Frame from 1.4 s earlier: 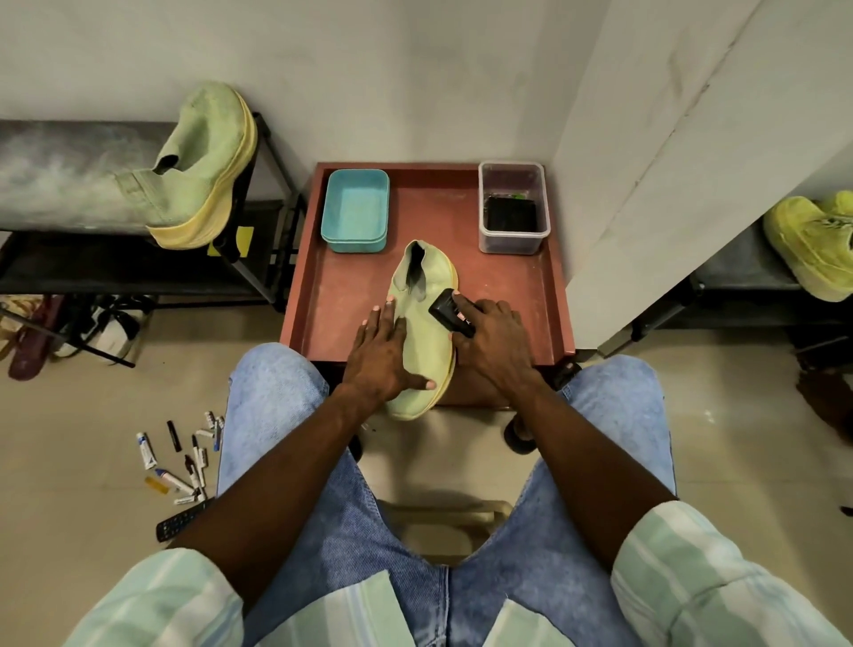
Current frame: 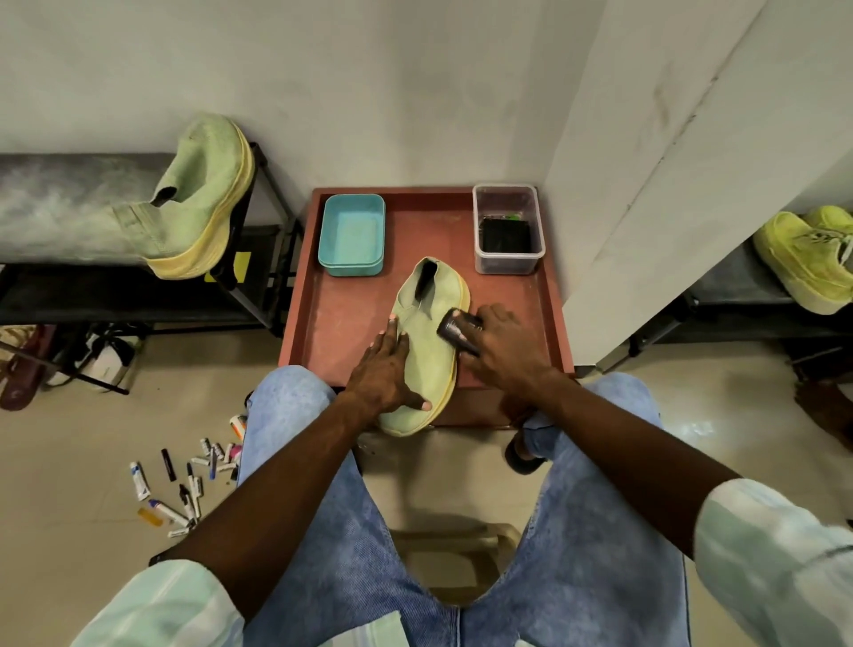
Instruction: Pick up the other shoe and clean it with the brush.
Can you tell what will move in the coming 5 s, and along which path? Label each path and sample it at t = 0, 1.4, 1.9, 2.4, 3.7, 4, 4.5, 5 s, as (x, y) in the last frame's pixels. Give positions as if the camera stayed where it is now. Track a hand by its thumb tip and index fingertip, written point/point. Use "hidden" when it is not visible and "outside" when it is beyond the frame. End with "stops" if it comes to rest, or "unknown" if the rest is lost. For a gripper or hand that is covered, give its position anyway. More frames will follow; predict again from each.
black shoe brush: (461, 332) (453, 331) (450, 359) (477, 329) (430, 324) (421, 332) (426, 325) (411, 385)
left hand: (431, 405)/(402, 325) (431, 400)/(404, 324) (432, 402)/(405, 327) (394, 345)/(372, 324) (401, 347)/(397, 349) (397, 344)/(400, 343) (399, 331)/(404, 342) (405, 328)/(403, 339)
right hand: (464, 343)/(465, 304) (454, 345)/(456, 306) (451, 378)/(446, 341) (473, 348)/(483, 310) (426, 343)/(437, 309) (418, 351)/(425, 327) (421, 347)/(431, 309) (421, 401)/(408, 371)

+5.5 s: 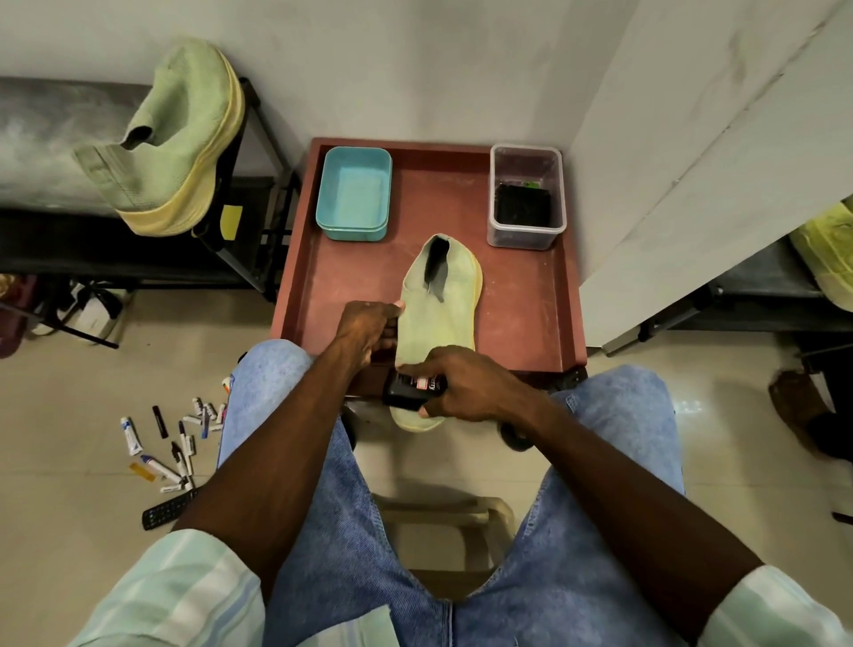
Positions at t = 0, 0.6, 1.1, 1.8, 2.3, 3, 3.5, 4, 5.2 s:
light green slip-on shoe with yellow sole: (436, 330) (429, 325) (432, 320) (448, 308) (463, 307) (456, 311) (458, 305) (461, 308) (418, 308)
black shoe brush: (414, 388) (438, 325) (445, 317) (449, 322) (423, 348) (451, 289) (411, 336) (472, 316) (487, 301)
left hand: (405, 307)/(404, 315) (402, 295)/(398, 314) (415, 420)/(425, 365) (412, 380)/(387, 322) (408, 373)/(390, 316) (409, 376)/(378, 329) (404, 368)/(384, 334) (404, 366)/(380, 317) (396, 357)/(407, 320)
right hand: (422, 392)/(404, 348) (443, 352)/(437, 308) (447, 335)/(450, 297) (442, 351)/(447, 313) (426, 368)/(432, 327) (441, 316)/(454, 275) (417, 354)/(417, 320) (481, 334)/(491, 298) (474, 332)/(492, 286)

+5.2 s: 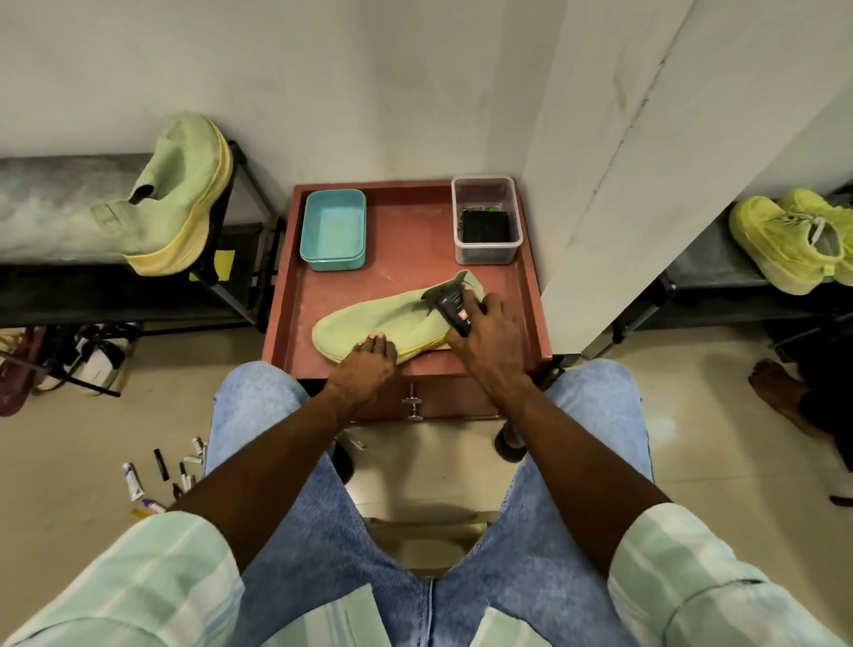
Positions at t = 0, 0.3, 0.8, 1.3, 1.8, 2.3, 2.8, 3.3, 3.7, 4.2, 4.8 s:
light green slip-on shoe with yellow sole: (396, 321) (398, 321) (398, 324) (391, 327) (387, 328) (373, 350) (357, 348) (354, 353) (354, 354) (342, 341) (29, 186)
black shoe brush: (454, 308) (496, 295) (506, 293) (478, 296) (484, 301) (461, 337) (397, 341) (378, 301) (390, 300) (399, 308) (280, 240)
left hand: (379, 368)/(386, 334) (384, 372)/(385, 348) (441, 348)/(440, 335) (432, 346)/(437, 336) (423, 368)/(423, 352) (389, 386)/(401, 366) (346, 404)/(355, 386) (323, 393)/(335, 370) (344, 374)/(336, 380) (326, 378)/(317, 378) outside
right hand: (446, 336)/(458, 295) (484, 309)/(510, 281) (488, 290)/(500, 283) (481, 292)/(487, 287) (474, 292)/(473, 296) (450, 319)/(453, 323) (399, 338)/(395, 320) (373, 320)/(381, 293) (382, 315)/(393, 294) (393, 300)/(404, 293) (268, 224)/(289, 229)

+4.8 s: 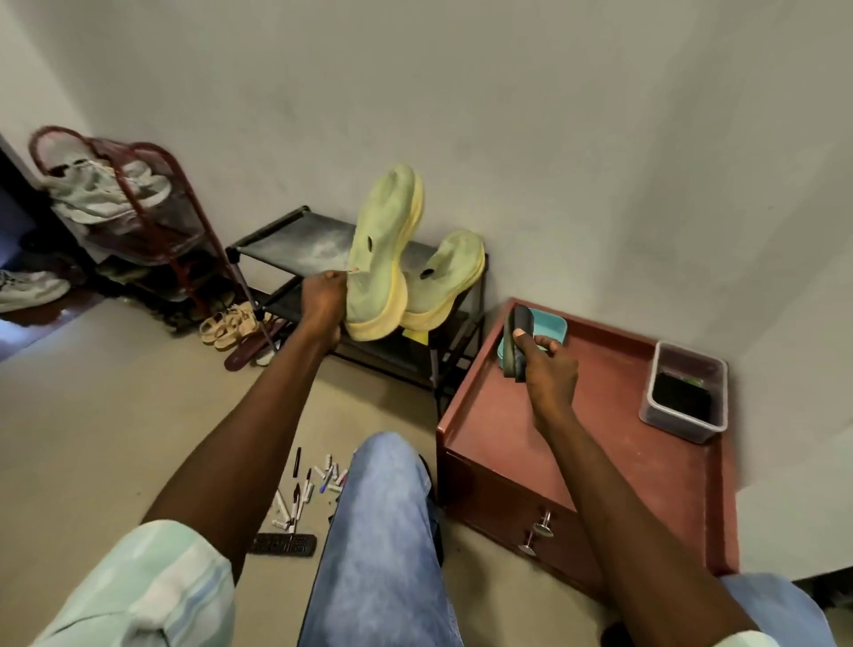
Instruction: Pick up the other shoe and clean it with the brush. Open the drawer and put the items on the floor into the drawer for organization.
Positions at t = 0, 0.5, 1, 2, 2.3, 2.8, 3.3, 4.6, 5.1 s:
light green slip-on shoe with yellow sole: (384, 253) (392, 252) (397, 269) (389, 269) stops
black shoe brush: (517, 341) (491, 339) (479, 339) (545, 366) (533, 337) (515, 331) stops
left hand: (355, 278)/(352, 282) (361, 255)/(354, 260) (365, 263)/(361, 266) (490, 356)/(495, 353) (492, 350)/(496, 351) (493, 352)/(497, 352) (490, 356)/(496, 357) (507, 525)/(504, 522) (503, 516)/(499, 512)
right hand: (518, 328)/(524, 335) (494, 323)/(503, 327) (482, 324)/(490, 328) (542, 352)/(564, 365) (524, 333)/(547, 334) (511, 327)/(524, 328) (513, 344)/(518, 339) (546, 565)/(547, 549) (535, 552)/(536, 526)

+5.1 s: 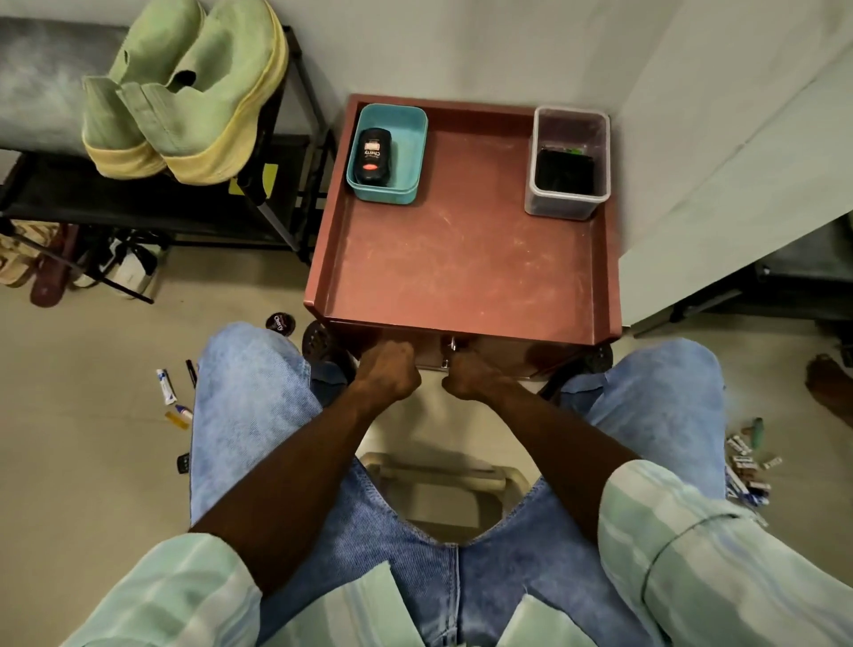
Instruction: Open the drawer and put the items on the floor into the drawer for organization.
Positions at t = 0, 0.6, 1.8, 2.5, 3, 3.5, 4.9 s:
reddish-brown drawer: (450, 352) (453, 378) (460, 416) stops
black remote control: (184, 463) (184, 463) (184, 463) (184, 463) (184, 463) (178, 449) (112, 356)
white and orange bottle with blue cap: (265, 355) (265, 355) (265, 355) (265, 355) (265, 355) (265, 355) (223, 324)
left hand: (407, 366)/(404, 362) (393, 418)/(388, 408) (398, 464)/(392, 464) (304, 347)/(304, 349) (164, 396)/(175, 403) (213, 429)/(207, 425) (130, 345)/(141, 349)
right hand: (449, 381)/(446, 356) (434, 438)/(434, 432) (434, 482)/(451, 487) (341, 348)/(339, 358) (258, 342)/(260, 352) (268, 371)/(258, 356) (223, 343)/(212, 317)

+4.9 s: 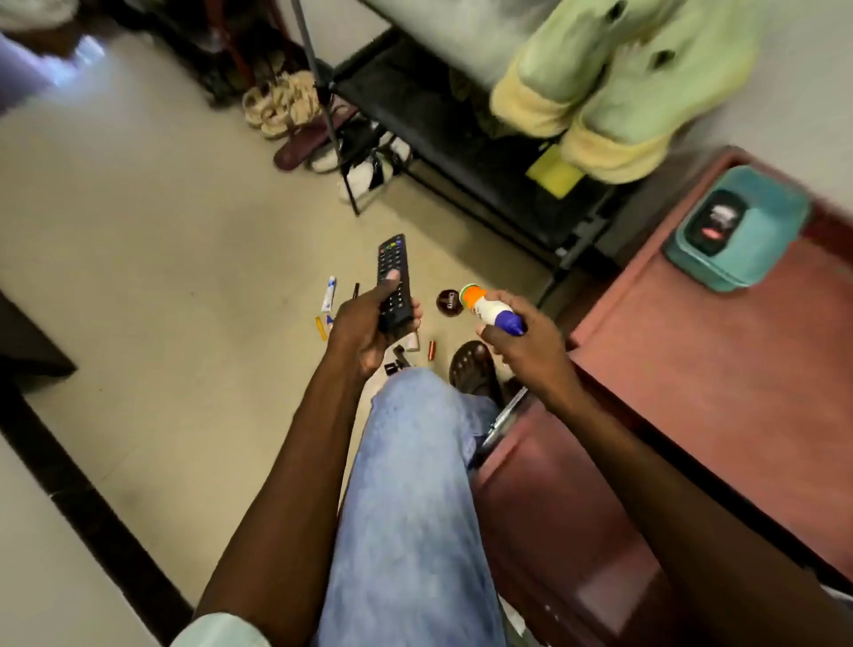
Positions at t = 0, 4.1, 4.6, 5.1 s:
black remote control: (395, 283) (522, 467) stops
white and orange bottle with blue cap: (490, 310) hidden outside outside
left hand: (410, 280)/(416, 290) (604, 573)/(600, 547) (607, 571)/(605, 546) (613, 501)/(600, 470)

